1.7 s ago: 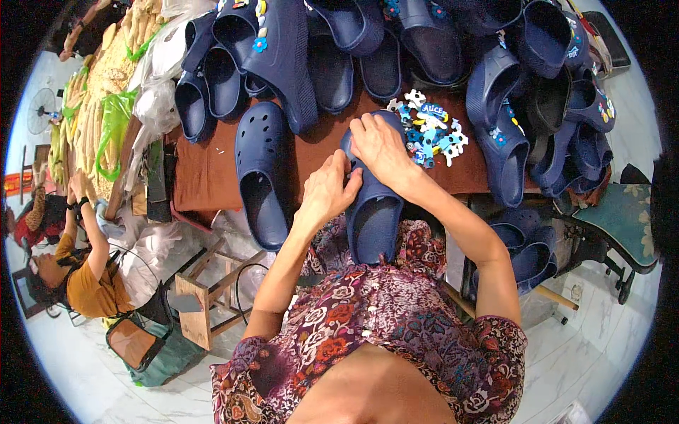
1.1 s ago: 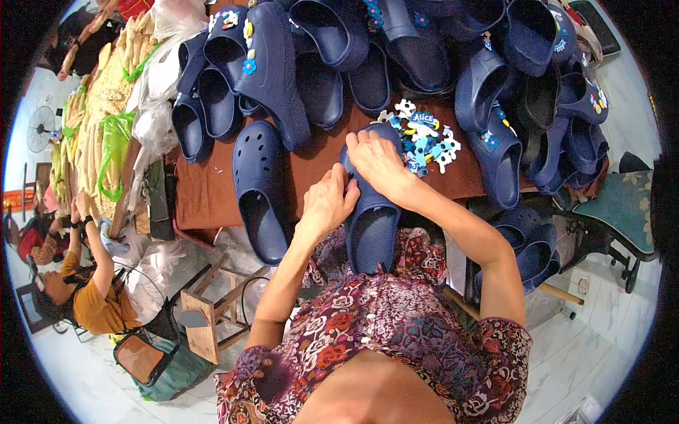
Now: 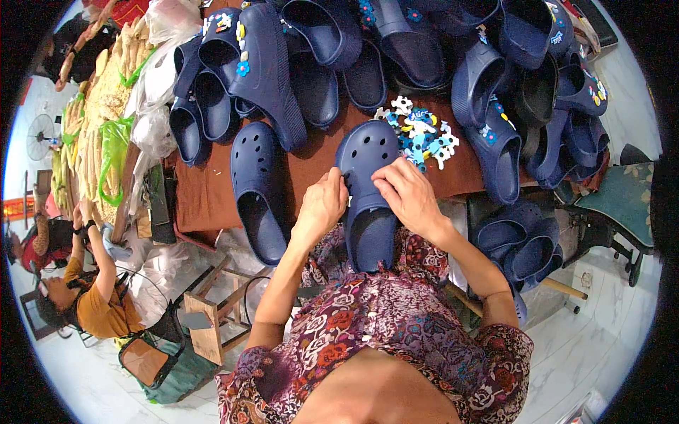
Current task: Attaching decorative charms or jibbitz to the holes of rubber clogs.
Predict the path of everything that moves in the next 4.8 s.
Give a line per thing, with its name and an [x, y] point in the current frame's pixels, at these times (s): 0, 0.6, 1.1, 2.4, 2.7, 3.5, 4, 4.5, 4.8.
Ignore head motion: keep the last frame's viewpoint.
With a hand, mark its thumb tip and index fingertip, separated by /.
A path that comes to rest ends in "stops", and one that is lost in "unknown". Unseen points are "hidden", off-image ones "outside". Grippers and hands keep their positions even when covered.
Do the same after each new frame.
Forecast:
small white charm: [349, 200] hidden hidden hidden hidden [343, 199] [367, 190] [395, 172] hidden
left hand: [343, 179]/[337, 181] [362, 165]/[358, 173] [355, 194]/[336, 194] [349, 197]/[341, 199] [343, 194]/[338, 202] [338, 194]/[338, 208] [359, 191]/[354, 199] [376, 193]/[370, 190] [364, 218]/[352, 184]
right hand: [377, 184]/[380, 179] [383, 174]/[380, 159] [395, 184]/[394, 175] [395, 190]/[388, 184] [395, 191]/[387, 184] [395, 194]/[387, 186] [393, 197]/[388, 188] [393, 181]/[399, 162] [424, 153]/[434, 134]

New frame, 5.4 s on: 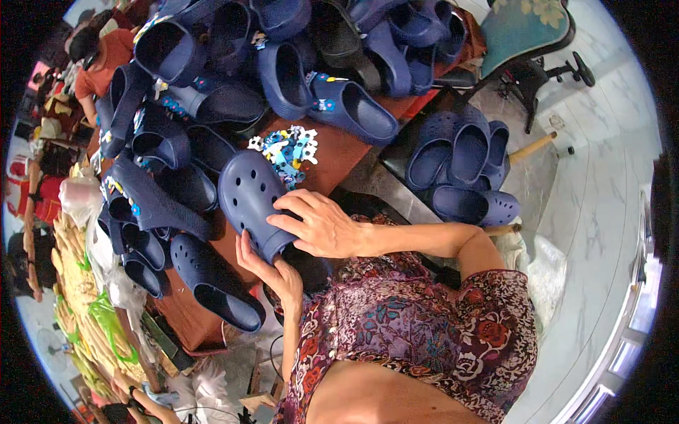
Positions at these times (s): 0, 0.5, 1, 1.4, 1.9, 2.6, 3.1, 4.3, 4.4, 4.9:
navy rubber clog: [265, 217] [412, 154] [485, 182] [489, 171] hidden hidden hidden hidden hidden hidden
navy rubber clog: [214, 282] [214, 282] [214, 282] [214, 282] [214, 282] [216, 285] [257, 294] [273, 247] [272, 244] [271, 241]
left hand: [271, 253]/[245, 232] [329, 234]/[325, 216] [335, 241]/[338, 228] [342, 243]/[344, 231] [227, 273]/[214, 264] [220, 299]/[199, 290] [255, 308]/[230, 294] [280, 264]/[254, 240] stops
right hand: [298, 241]/[273, 220] [442, 135]/[439, 124] [507, 162]/[510, 148] [503, 158]/[508, 142] [322, 184]/[315, 181] [295, 198]/[287, 195] [290, 211]/[284, 209] [286, 173]/[276, 160] [288, 169]/[279, 158] [290, 143]/[287, 133]

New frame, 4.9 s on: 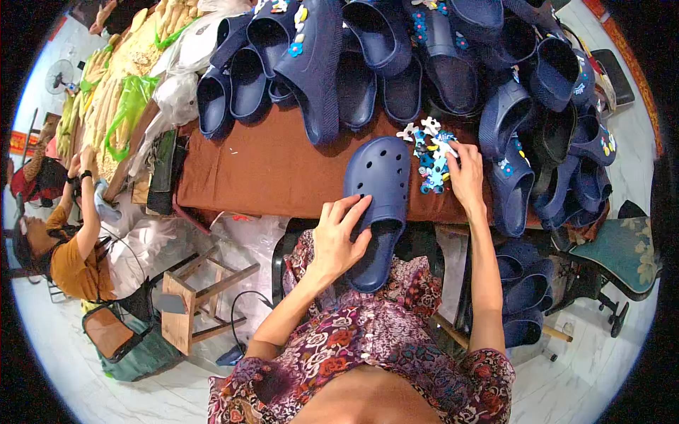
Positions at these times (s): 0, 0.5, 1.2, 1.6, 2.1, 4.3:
navy rubber clog: [376, 210] [373, 212] [364, 201] [365, 200] [365, 200] [364, 227]
ALICE banner charm: hidden hidden hidden hidden [421, 173] [400, 194]
left hand: [364, 229]/[368, 197] [357, 223]/[365, 200] [364, 215]/[361, 207] [368, 197]/[377, 200] [374, 172]/[388, 168] unknown
right hand: [450, 155]/[453, 145] [445, 156]/[450, 148] [450, 147]/[455, 137] [439, 170]/[448, 161] [417, 172]/[425, 168] [403, 192]/[408, 175]

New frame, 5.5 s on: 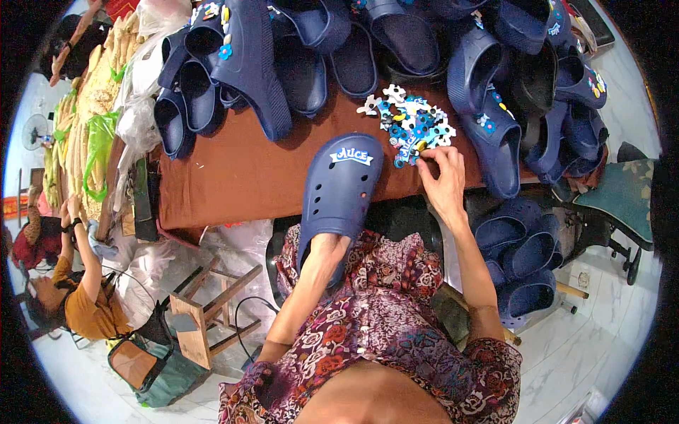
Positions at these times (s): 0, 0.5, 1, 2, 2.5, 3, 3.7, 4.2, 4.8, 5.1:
ALICE banner charm: hidden [356, 152] [358, 153] [364, 157] [357, 161] [349, 165] [355, 167] [356, 163] stops
small pink and white charm: hidden [404, 167] [369, 173] [376, 179] [378, 183] [363, 185] [369, 188] stops
round yellow charm: hidden hidden hidden hidden hidden hidden [422, 146] [427, 158] [377, 200] [379, 201]
right hand: [420, 163]/[426, 155] [405, 172]/[413, 165] [374, 182]/[375, 175] [377, 183]/[385, 174] [380, 185]/[389, 173] [366, 193]/[372, 189] [421, 155]/[428, 142] [428, 162]/[430, 152] [382, 203]/[377, 191] [382, 204]/[379, 194]

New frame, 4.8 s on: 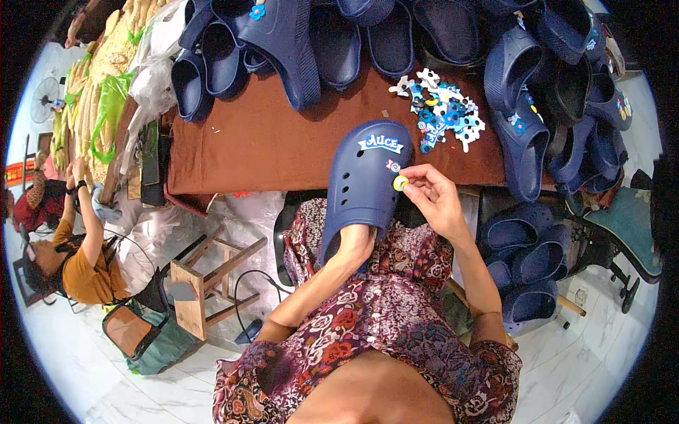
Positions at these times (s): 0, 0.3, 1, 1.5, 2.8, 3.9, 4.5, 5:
ALICE banner charm: [381, 142] [382, 142] [399, 154] [393, 152] [381, 142] stops
small pink and white charm: [393, 165] [394, 166] [407, 178] [402, 175] [393, 165] stops
round yellow charm: [400, 183] [402, 185] [409, 197] [404, 193] [399, 183] stops
small blue and white charm: hidden hidden hidden hidden hidden [409, 197] [398, 201] [392, 198]
left hand: [357, 189]/[366, 179] [353, 194]/[361, 184] [363, 210]/[366, 197] [372, 209]/[374, 199] [380, 222]/[376, 195] [381, 219]/[378, 197] [384, 219]/[384, 200] [377, 221]/[378, 199]
right hand: [405, 187]/[401, 174] [405, 187]/[403, 177] [410, 196]/[413, 192] [407, 194]/[411, 192] [446, 154]/[444, 144] [411, 201]/[408, 195] [402, 200]/[409, 195] [397, 203]/[399, 195]

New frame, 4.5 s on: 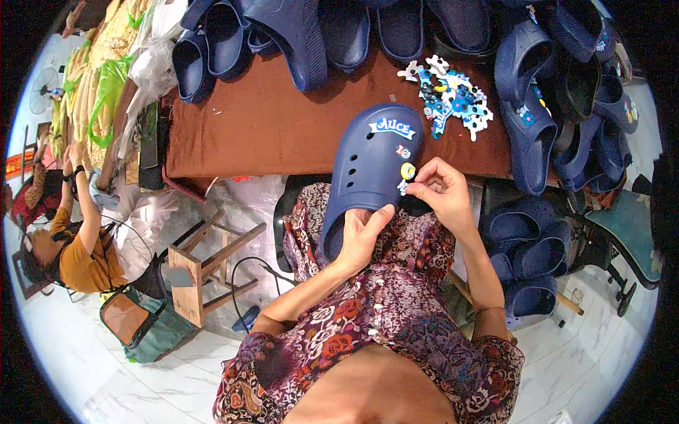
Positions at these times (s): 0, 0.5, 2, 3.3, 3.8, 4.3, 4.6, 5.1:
ALICE banner charm: [393, 126] [389, 125] [397, 130] [431, 154] [436, 165] [437, 163] [432, 160] [428, 149]
small pink and white charm: [403, 152] [399, 151] [405, 156] [420, 174] [424, 180] [425, 179] [420, 175] [423, 179]
round yellow charm: [407, 171] [403, 169] [406, 176] [412, 191] [413, 195] [415, 194] [411, 192] [416, 195]
small blue and white charm: [403, 188] [397, 185] [398, 190] [401, 203] [402, 206] [404, 205] [399, 202] [405, 206]
small pink and teal charm: hidden hidden [452, 134] [416, 140] [418, 142] [415, 138] [407, 136] [408, 142]
left hand: [389, 206]/[389, 186] [382, 207]/[382, 185] [366, 196]/[371, 181] [380, 200]/[379, 184] [387, 206]/[383, 194] [388, 207]/[384, 195] [380, 196]/[378, 179] [383, 200]/[381, 184]
right hand: [408, 187]/[414, 182] [402, 190]/[405, 182] [461, 138]/[464, 133] [420, 151]/[422, 144] [421, 147]/[424, 131] [415, 147]/[412, 114] [409, 144]/[410, 114] [419, 147]/[419, 124]

